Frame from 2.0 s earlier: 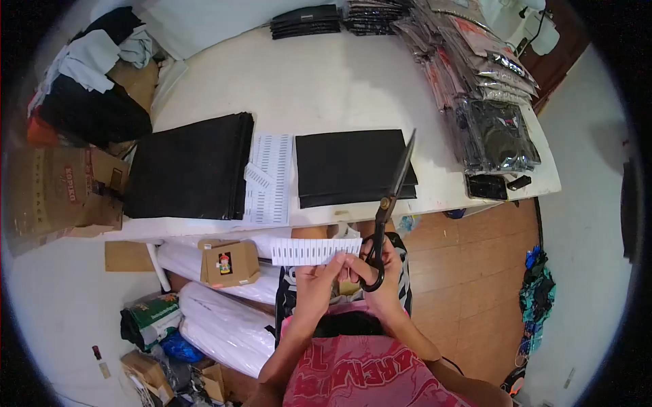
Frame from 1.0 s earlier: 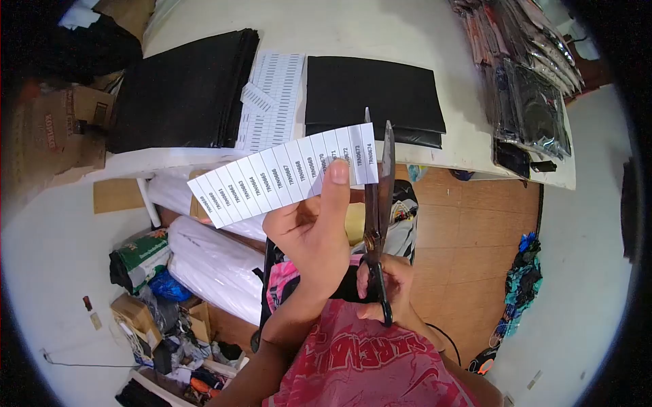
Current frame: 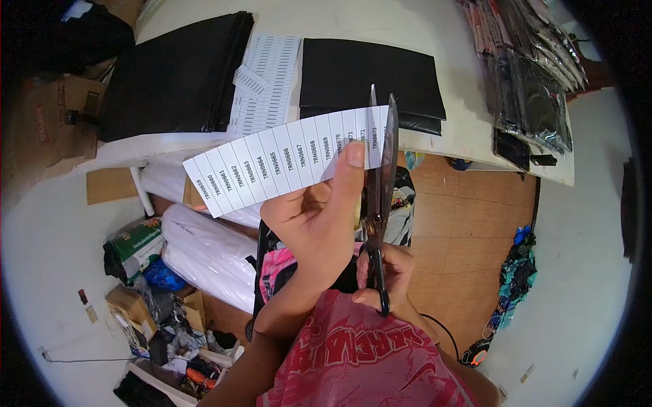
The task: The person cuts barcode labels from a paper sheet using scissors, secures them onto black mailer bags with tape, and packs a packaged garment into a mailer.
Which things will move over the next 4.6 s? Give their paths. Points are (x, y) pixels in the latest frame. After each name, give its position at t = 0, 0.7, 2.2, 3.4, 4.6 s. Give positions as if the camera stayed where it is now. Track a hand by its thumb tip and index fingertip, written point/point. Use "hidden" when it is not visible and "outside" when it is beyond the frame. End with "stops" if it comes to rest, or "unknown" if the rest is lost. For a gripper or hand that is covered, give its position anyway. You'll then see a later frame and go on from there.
large black scissors: (376, 218) (375, 217) (380, 133) (476, 109) (480, 110)
white strip of printed labels: (288, 158) (286, 158) (295, 64) (257, 76) (257, 76)
left hand: (344, 153)/(343, 139) (352, 152)/(343, 139) (322, 70)/(323, 73) (369, 81)/(366, 73) (373, 83)/(369, 79)
right hand: (347, 299)/(365, 271) (342, 293)/(366, 273) (364, 174)/(373, 192) (460, 138)/(476, 132) (463, 141)/(479, 135)

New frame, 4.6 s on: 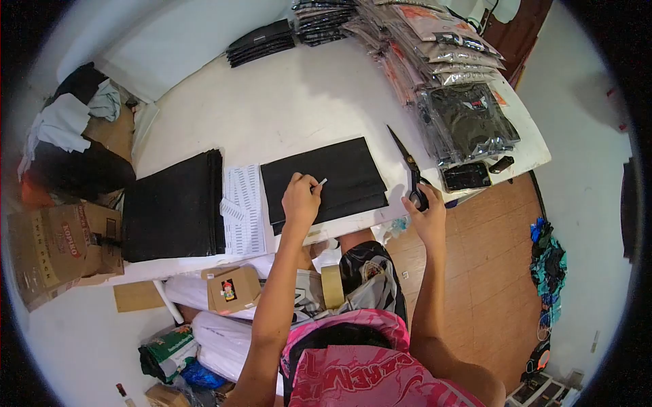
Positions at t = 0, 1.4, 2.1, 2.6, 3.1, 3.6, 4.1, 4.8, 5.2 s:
large black scissors: (412, 165) (410, 167) (410, 167) (410, 167) (410, 167) (410, 167) (408, 171) (399, 283) (381, 262)
small white label: (322, 182) (326, 201) stops
left hand: (318, 187)/(314, 184) (313, 202)/(315, 200) (317, 210)/(316, 201) (313, 213)/(310, 202) (319, 217)/(317, 204) (315, 217)/(314, 206) (308, 270)/(299, 261) (324, 260)/(319, 252) (325, 257)/(329, 252)
right hand: (405, 201)/(420, 186) (349, 207)/(340, 200) (339, 206)/(330, 200) (343, 202)/(333, 193) (336, 213)/(336, 203) (338, 216)/(337, 206) (417, 202)/(422, 187) (412, 313)/(417, 302) (399, 292)/(417, 271)

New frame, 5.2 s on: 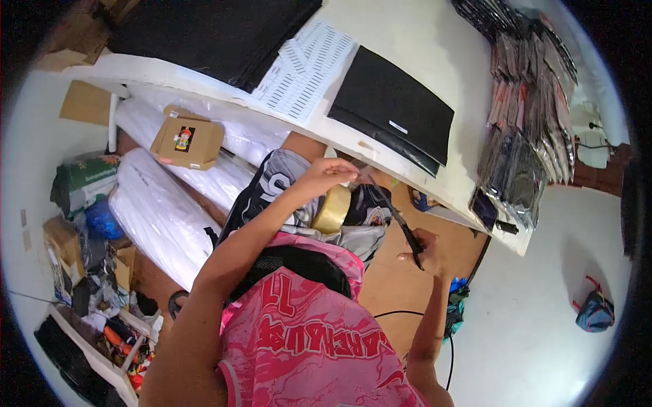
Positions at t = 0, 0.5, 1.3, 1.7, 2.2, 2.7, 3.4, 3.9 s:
large black scissors: (399, 220) (397, 207) (400, 205) (402, 206) (400, 222) (457, 207) (462, 171) (462, 171)
piece of clear tape: (361, 177) (358, 176) (360, 178) (358, 178) (356, 190) (356, 195) (354, 192) (340, 222)
left hand: (353, 176)/(358, 174) (354, 175)/(357, 175) (353, 176)/(355, 175) (352, 176)/(355, 175) (351, 190)/(354, 189) (344, 200)/(352, 194) (342, 199)/(350, 191) (327, 225)/(341, 222)
right hand: (394, 258)/(416, 249) (397, 243)/(410, 231) (405, 241)/(421, 232) (406, 239)/(422, 231) (403, 256)/(419, 245) (441, 226)/(446, 235) (437, 188)/(439, 190) (372, 164)/(369, 168)

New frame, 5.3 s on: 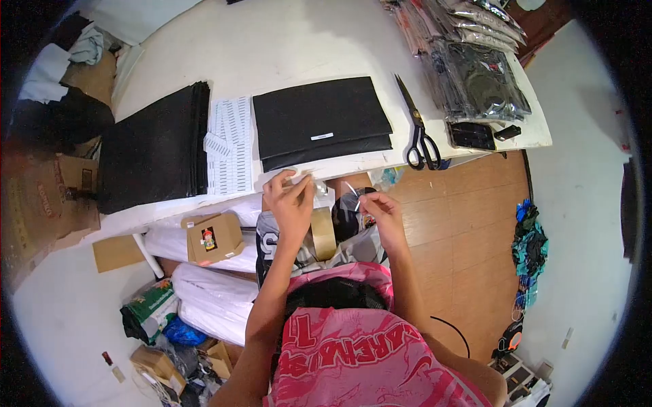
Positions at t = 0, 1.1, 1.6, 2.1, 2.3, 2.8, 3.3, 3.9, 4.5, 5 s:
piece of clear tape: (351, 193) (345, 190) (329, 187) (327, 172) (329, 159) (322, 140) stops
left hand: (309, 186)/(308, 178) (334, 201)/(335, 192) (327, 198)/(327, 194) (326, 186)/(326, 183) (329, 174)/(328, 169) (321, 156)/(307, 153) (317, 151)/(306, 158) unknown
right hand: (362, 200)/(360, 202) (352, 197)/(351, 195) (339, 186)/(342, 176) (333, 168)/(330, 162) (335, 154)/(331, 148) (325, 132)/(324, 127) stops

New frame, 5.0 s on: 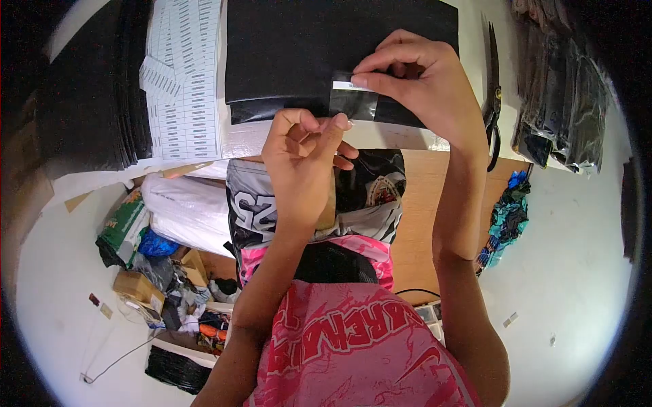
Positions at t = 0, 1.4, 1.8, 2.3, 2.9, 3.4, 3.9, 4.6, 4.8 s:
piece of clear tape: (354, 98) (350, 93) (349, 93) (350, 90) (350, 89) (348, 88) stops
right hand: (363, 83)/(363, 70) (356, 75)/(356, 61) (360, 74)/(362, 64) (361, 63)/(370, 52) (371, 106)/(385, 57) (375, 134)/(365, 110) (370, 132)/(370, 116) (371, 131)/(368, 122) (373, 148)/(370, 135)

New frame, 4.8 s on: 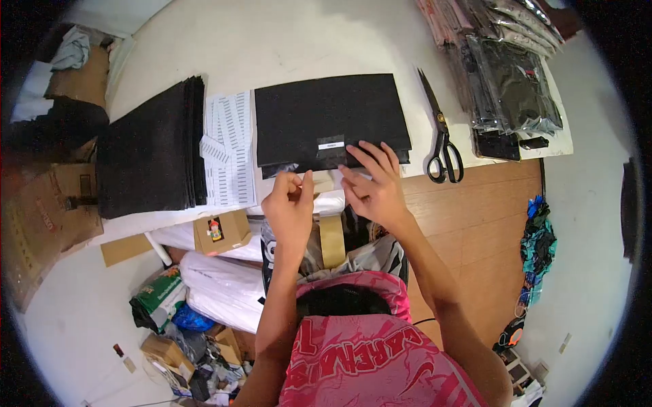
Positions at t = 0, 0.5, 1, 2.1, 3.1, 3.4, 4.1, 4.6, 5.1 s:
small white label: (331, 146) (331, 146) (331, 146) (331, 146) (345, 131) (349, 125) outside outside outside
folded black mailer bag: (331, 122) (331, 122) (331, 122) (331, 122) (337, 112) (340, 111) outside outside outside
piece of clear tape: (331, 150) (331, 150) (331, 150) (331, 150) (348, 136) (353, 129) outside outside outside
left hand: (309, 176)/(300, 185) (298, 152)/(279, 127) (313, 103)/(308, 79) (310, 100)/(280, 78) (313, 167)/(316, 149) (272, 141)/(270, 133) (283, 52)/(260, 34) (286, 42)/(260, 31) (260, 34)/(252, 30)
right hand: (351, 180)/(346, 171) (365, 163)/(380, 126) (320, 105)/(323, 80) (424, 134)/(439, 119) (340, 133)/(338, 138) (355, 122)/(352, 120) outside outside outside

